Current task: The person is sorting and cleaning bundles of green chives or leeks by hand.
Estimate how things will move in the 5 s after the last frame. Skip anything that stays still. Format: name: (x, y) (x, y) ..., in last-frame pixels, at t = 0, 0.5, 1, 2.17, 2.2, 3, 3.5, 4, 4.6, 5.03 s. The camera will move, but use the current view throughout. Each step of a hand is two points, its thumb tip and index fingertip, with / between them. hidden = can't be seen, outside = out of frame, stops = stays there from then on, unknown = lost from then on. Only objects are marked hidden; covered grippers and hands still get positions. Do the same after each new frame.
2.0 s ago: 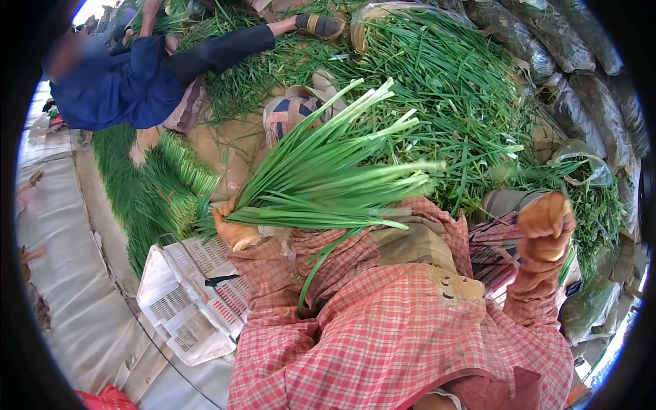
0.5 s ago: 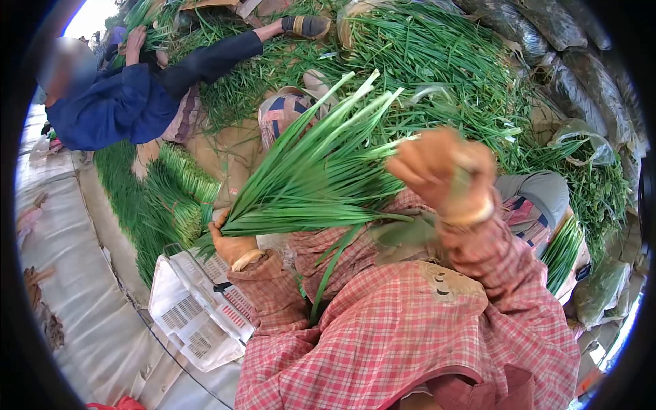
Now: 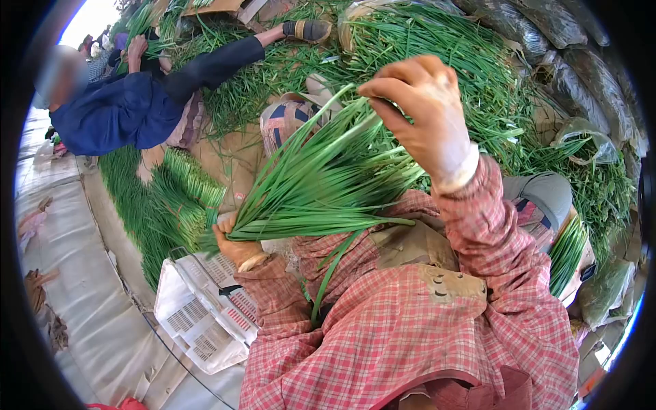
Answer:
bunch of green chives with clean white stems: (313, 184) (309, 196) (313, 205) (476, 148) (482, 146) (318, 184) (353, 198) (362, 208) (374, 209) (380, 214)
left hand: (213, 221)/(223, 232) (196, 220)/(210, 234) (188, 224)/(205, 243) (436, 297)/(457, 283) (435, 302)/(463, 284) (330, 257)/(329, 240) (342, 275)/(344, 260) (361, 275)/(361, 253) (353, 277)/(342, 245) (357, 274)/(344, 239)
right hand: (376, 109)/(370, 92) (386, 129)/(388, 120) (395, 133)/(384, 103) (480, 111)/(449, 96) (482, 116)/(454, 99) (408, 195)/(401, 183) (374, 133)/(386, 111) (450, 141)/(446, 140) (406, 166)/(402, 169) (508, 240)/(506, 260)

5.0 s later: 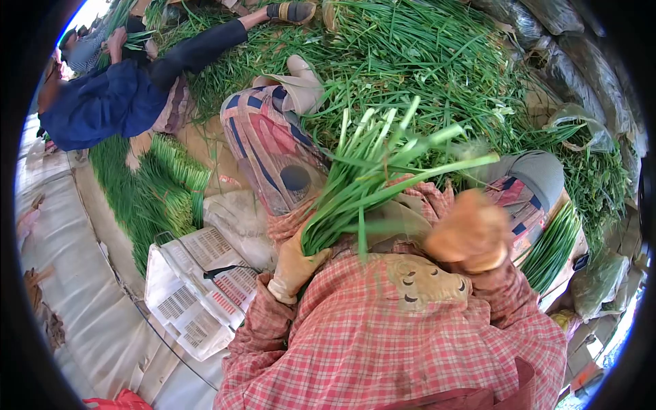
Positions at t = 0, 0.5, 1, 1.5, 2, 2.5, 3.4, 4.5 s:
bunch of green chives with clean white stems: (354, 190) (348, 184) (347, 192) (364, 187) (356, 192) (345, 192) (331, 210) (349, 192)
right hand: (486, 213)/(485, 237) (421, 151)/(432, 131) (456, 214)/(444, 223) (457, 123)/(469, 104) (494, 245)/(478, 244) (368, 160)/(385, 153) (337, 180)/(329, 173) (377, 167)/(387, 159)

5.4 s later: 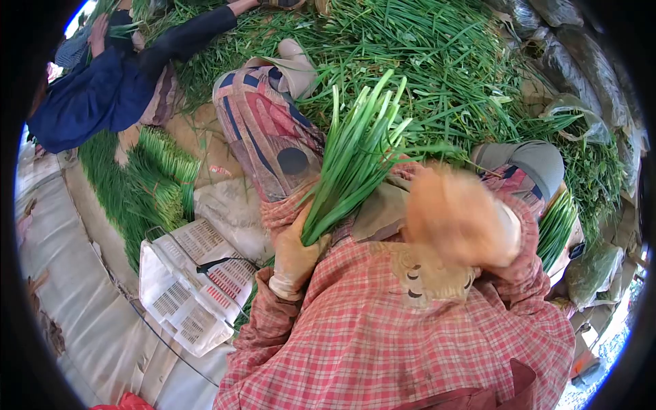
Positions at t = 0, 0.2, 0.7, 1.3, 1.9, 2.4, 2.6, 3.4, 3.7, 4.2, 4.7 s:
bunch of green chives with clean white stems: (346, 174) (344, 177) (311, 104) (529, 69) (423, 90) (434, 40) (437, 60) outside outside outside outside
left hand: (328, 235)/(316, 199) (326, 236)/(314, 202) (315, 193)/(307, 163) (393, 101)/(397, 41) (419, 12)/outside outside outside unknown
right hand: (416, 242)/(415, 215) (366, 161)/(382, 140) (357, 166)/(340, 140) (506, 102)/(490, 54) (438, 184)/(454, 90) outside outside (590, 40)/(558, 21) (554, 62)/(551, 38) (436, 105)/(434, 96) (458, 146)/(461, 117)

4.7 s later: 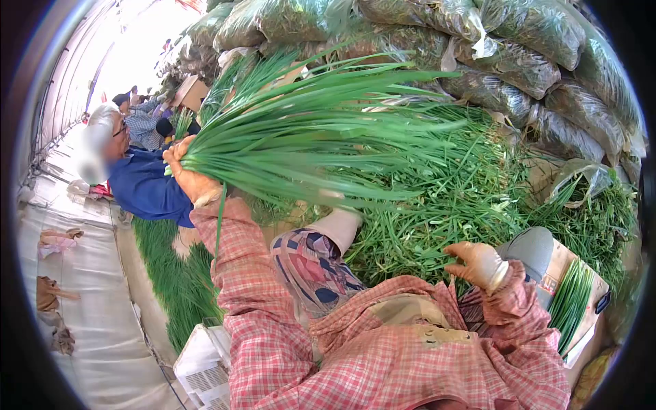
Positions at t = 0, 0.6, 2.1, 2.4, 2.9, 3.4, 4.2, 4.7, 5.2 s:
bunch of green chives with clean white stems: (302, 138) (352, 151) (616, 260) (599, 291) (565, 322) hidden hidden hidden hidden
left hand: (166, 153)/(175, 160) (220, 128)/(235, 139) unknown
right hand: (450, 267)/(452, 246) (397, 168)/(403, 157) unknown

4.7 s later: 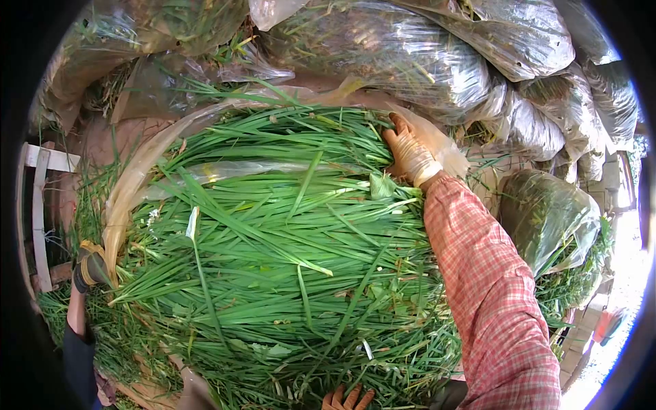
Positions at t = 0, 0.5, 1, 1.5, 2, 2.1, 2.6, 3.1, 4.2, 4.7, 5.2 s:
bunch of green chives with untrimmed, weedy stems: (328, 133) (310, 139) (300, 172) outside outside outside outside hidden hidden hidden hidden
left hand: outside/(370, 392) outside/(370, 393) outside/(360, 391) (405, 355)/(404, 303) (338, 377)/(370, 340) (323, 395)/(359, 357) outside/(305, 402) unknown
right hand: (389, 169)/(383, 129) (385, 164)/(382, 130) (447, 195)/(429, 144) (431, 335)/(454, 285) (379, 273)/(418, 204) (368, 261)/(391, 207) (426, 261)/(435, 214) outside unknown

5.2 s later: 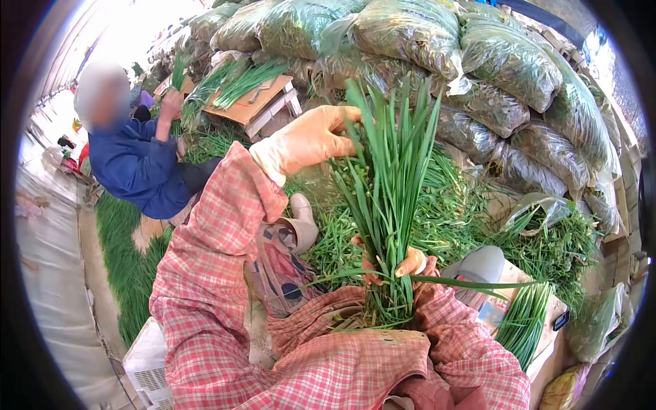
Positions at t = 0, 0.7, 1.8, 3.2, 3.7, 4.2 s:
bunch of green chives with untrimmed, weedy stems: (387, 210) (439, 226) (418, 223) (400, 229) (438, 228) (451, 235)
left hand: (369, 151)/(374, 134) (128, 35)/(129, 27) (362, 86)/(365, 77) (108, 31)/(106, 20) (114, 33)/(114, 32) (364, 256)/(371, 280)
right hand: (401, 277)/(352, 242) (441, 254)/(414, 220) (419, 262)/(400, 236) (405, 262)/(382, 246) (442, 261)/(425, 247) (450, 265)/(427, 227)

